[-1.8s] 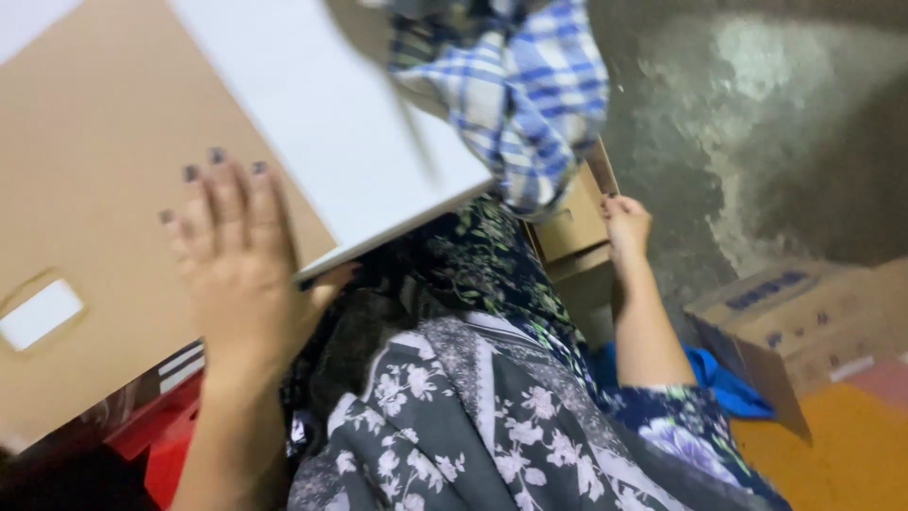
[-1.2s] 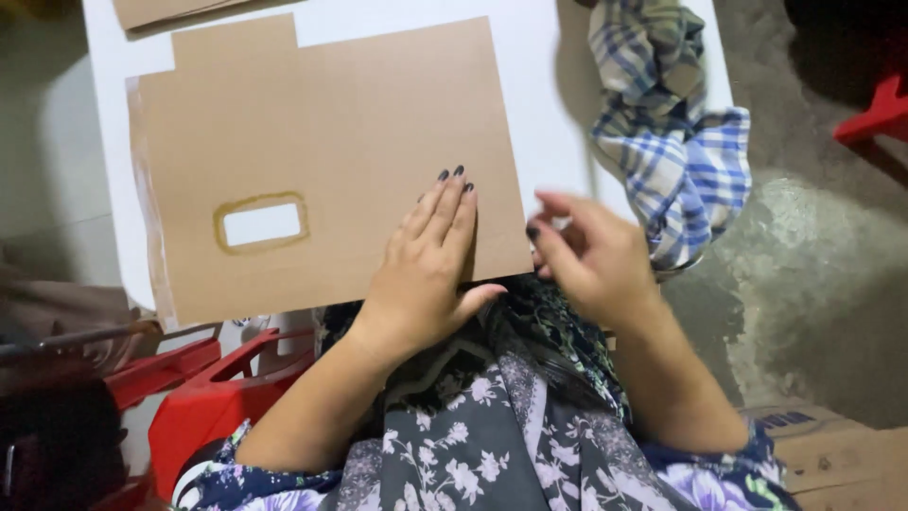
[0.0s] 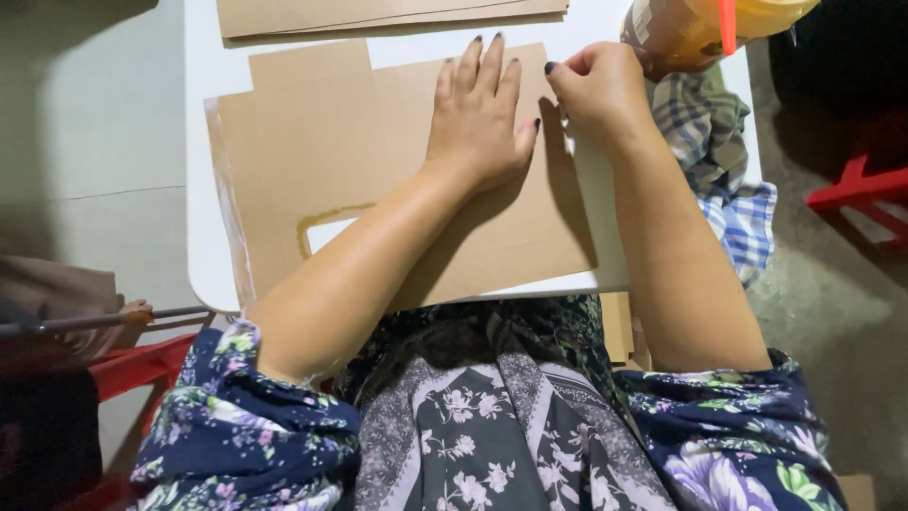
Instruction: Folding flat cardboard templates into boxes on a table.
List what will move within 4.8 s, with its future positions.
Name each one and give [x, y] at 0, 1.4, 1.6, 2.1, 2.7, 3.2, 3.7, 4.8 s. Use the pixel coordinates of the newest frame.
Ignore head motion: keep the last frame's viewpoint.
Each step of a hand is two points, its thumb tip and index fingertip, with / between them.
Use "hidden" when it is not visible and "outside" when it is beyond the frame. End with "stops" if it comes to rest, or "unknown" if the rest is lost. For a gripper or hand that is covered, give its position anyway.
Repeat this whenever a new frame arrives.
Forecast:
left hand: [535, 123]/[514, 61] [523, 116]/[524, 65] [526, 119]/[520, 64] [543, 132]/[563, 91] [549, 130]/[549, 93] [572, 144]/[531, 119] [546, 135]/[542, 83] [565, 179]/[541, 73]
right hand: [554, 68]/[555, 89] [549, 84]/[555, 89] [546, 88]/[554, 90] [559, 136]/[567, 142] [576, 227]/[584, 226] [581, 265]/[580, 248] [570, 285]/[567, 260] [565, 249]/[567, 237]

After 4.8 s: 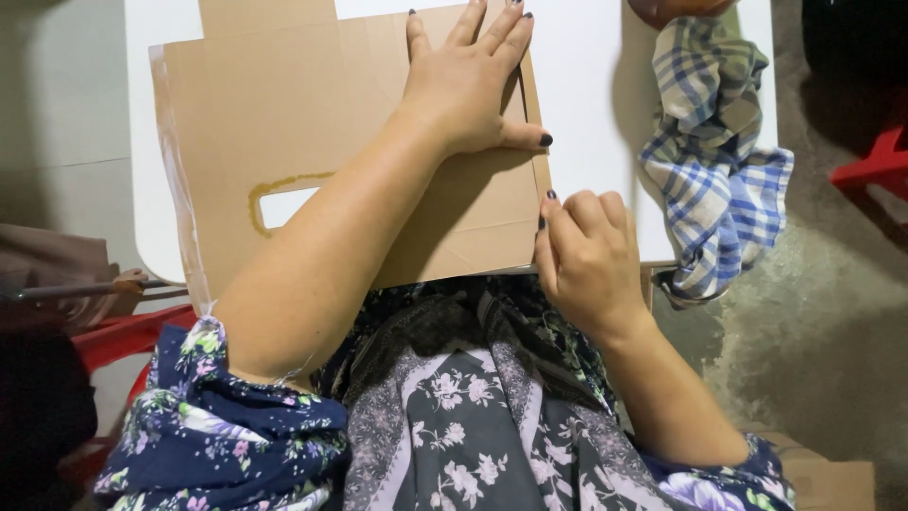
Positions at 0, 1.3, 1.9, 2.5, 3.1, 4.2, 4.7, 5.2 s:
brown cardboard box template with window: [353, 150] [353, 143] [360, 155] [352, 151] [350, 144] [352, 153] [358, 159] [430, 165]
left hand: [549, 142]/[525, 17] [543, 70]/outside [563, 200]/[539, 66] [544, 265]/[545, 231] [523, 260]/[539, 233] [529, 291]/[536, 242] [373, 303]/[357, 204] [390, 285]/[403, 206]
right hand: [543, 221]/[547, 208] [555, 257]/[553, 247] [556, 260]/[551, 249] [553, 259]/[551, 230] [516, 78]/[533, 97] [554, 190]/[553, 160] [523, 287]/[542, 218] [678, 255]/[606, 148]

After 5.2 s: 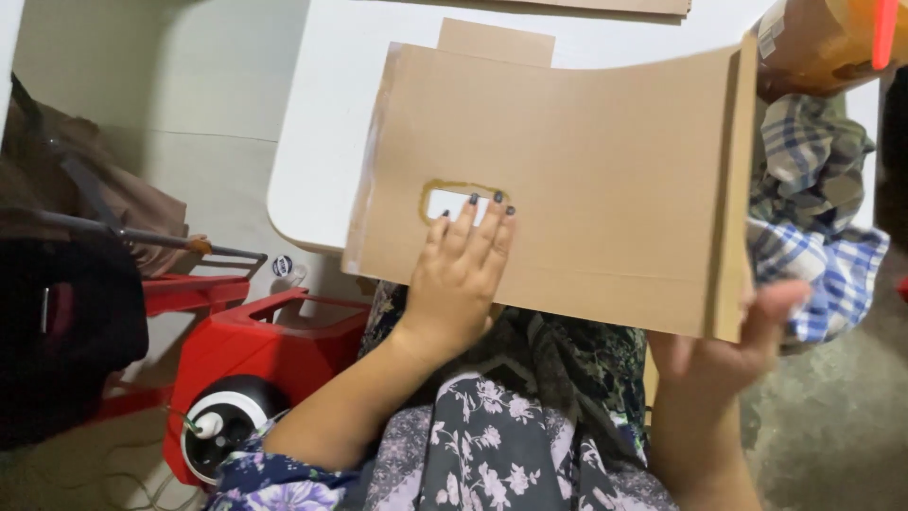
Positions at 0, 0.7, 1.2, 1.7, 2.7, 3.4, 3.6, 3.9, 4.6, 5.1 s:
brown cardboard box template with window: [553, 187] [477, 155] [484, 170] [472, 169] [478, 147] [479, 153] [473, 149] [469, 151] [474, 142] [483, 136]
left hand: [475, 290]/[514, 220] [516, 241]/[536, 204] [491, 220]/[500, 192] [541, 248]/[543, 208] [508, 331]/[499, 227] [485, 234]/[486, 228] [477, 241]/[476, 232] [440, 215]/[430, 186] [451, 191]/[443, 162] [456, 202]/[443, 171]
right hand: [799, 303]/[725, 201] [507, 226]/[545, 149] [539, 124]/[575, 71] [544, 165]/[545, 110] [527, 284]/[533, 203] [512, 312]/[513, 244] [515, 312]/[512, 254] [482, 315]/[495, 248] [515, 289]/[492, 263] [503, 295]/[494, 261]

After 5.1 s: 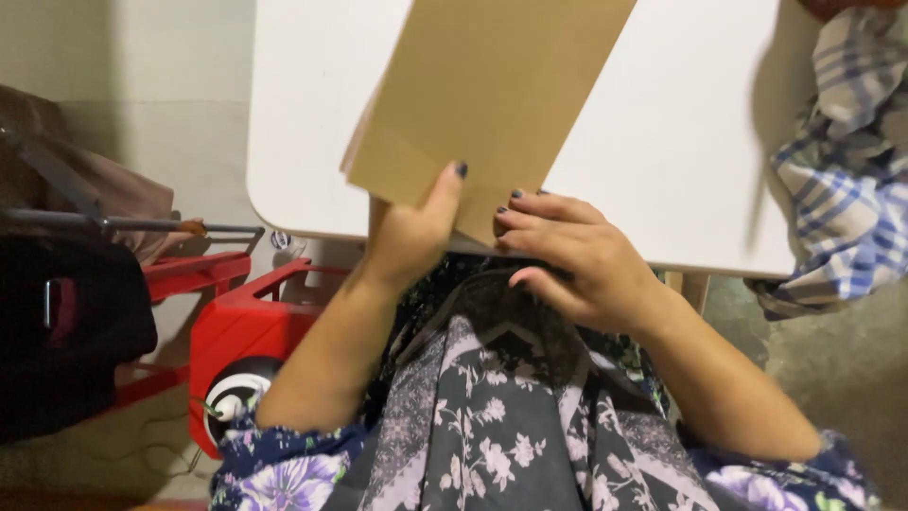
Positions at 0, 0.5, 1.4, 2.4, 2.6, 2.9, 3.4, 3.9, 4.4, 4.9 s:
brown cardboard box template with window: [485, 88] [550, 185] [553, 241] [540, 248] [548, 250] [552, 261] [578, 279] [585, 280] [592, 280] [585, 289]
left hand: [458, 170]/[440, 133] [445, 247]/[434, 208] [405, 293]/[378, 231] [390, 261]/[375, 206] [378, 272]/[382, 215] [375, 269]/[380, 234] [424, 278]/[425, 254] [436, 272]/[436, 260] [447, 280]/[439, 266] [441, 282]/[425, 278]
right hand: [518, 272]/[506, 234] [771, 135]/[855, 44] [787, 218]/[791, 212] [732, 209]/[767, 182] [744, 219]/[779, 199] [751, 241]/[794, 224] [761, 275]/[799, 266] [763, 278]/[804, 272] [768, 283]/[808, 272] [755, 291]/[782, 266]

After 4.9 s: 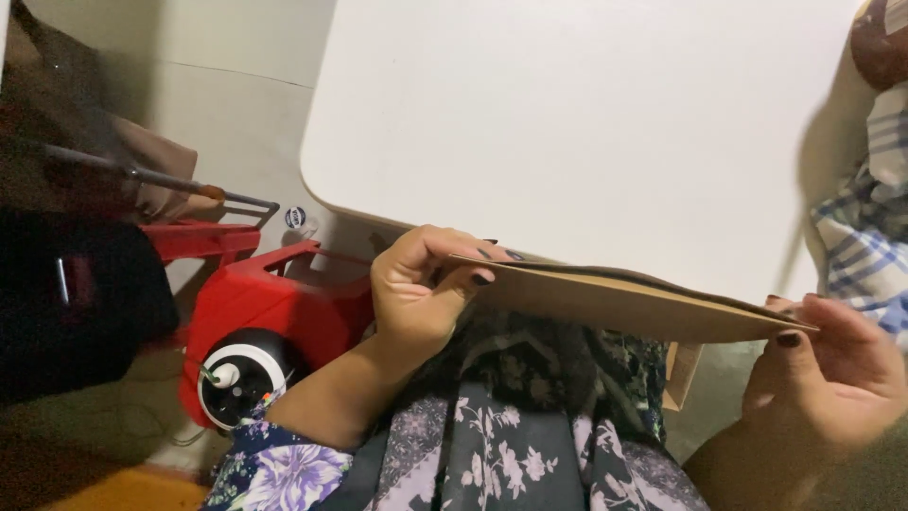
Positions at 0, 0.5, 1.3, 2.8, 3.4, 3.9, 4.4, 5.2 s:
brown cardboard box template with window: [627, 301] [639, 240] [622, 172] [620, 168] [617, 168] [622, 168] [609, 168] [622, 161]
blue and white checkered cloth: [872, 220] [872, 220] [872, 220] [840, 260] [863, 329] [718, 317] [598, 294] [892, 271]
left hand: [493, 271]/[479, 265] [454, 285]/[449, 300] [533, 263]/[541, 235] [563, 272]/[601, 241] [563, 278]/[595, 243] [529, 261]/[541, 168] [513, 202]/[532, 151] [505, 261]/[543, 227]
right hand: [789, 328]/[817, 309] [792, 329]/[798, 332] [677, 293]/[674, 260] [793, 302]/[760, 275] [759, 315]/[737, 298] [606, 259]/[598, 247] [454, 257]/[458, 253] [878, 230]/[849, 217]

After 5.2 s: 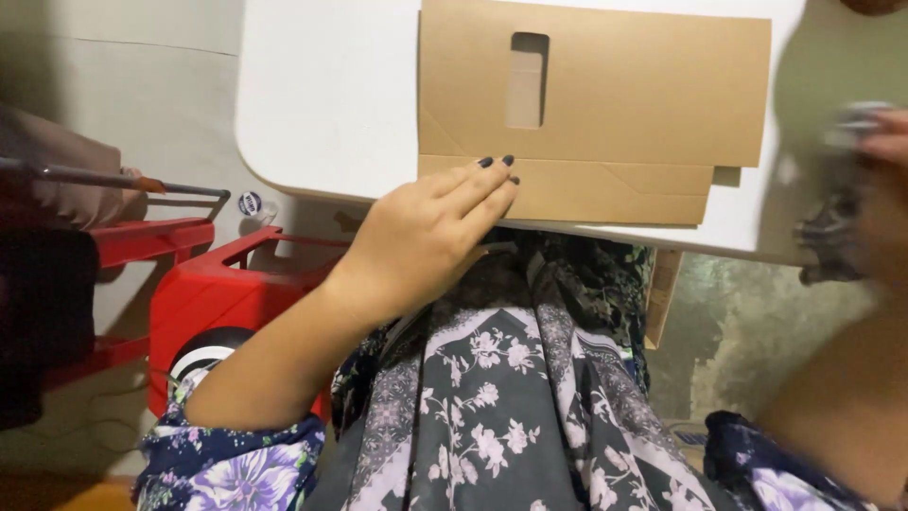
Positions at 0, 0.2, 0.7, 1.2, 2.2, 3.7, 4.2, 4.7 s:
brown cardboard box template with window: [589, 111] [590, 112] [585, 119] [586, 128] [595, 135] [598, 135] [594, 137] [582, 128]
blue and white checkered cloth: [848, 199] [809, 146] [838, 198] stops
left hand: [475, 232]/[511, 192] [508, 241]/[526, 188] [543, 279]/[543, 208] [506, 242]/[524, 221] [521, 209]/[487, 111] [600, 201]/[621, 76] [518, 160]/[498, 40] [499, 129]/[458, 28]
right hand: [842, 160]/[815, 149] [799, 145]/[787, 145] [622, 240]/[647, 194] [630, 236]/[644, 208] [620, 227]/[621, 206] [666, 95]/[668, 36] [668, 100]/[672, 42] [688, 113]/[687, 66]

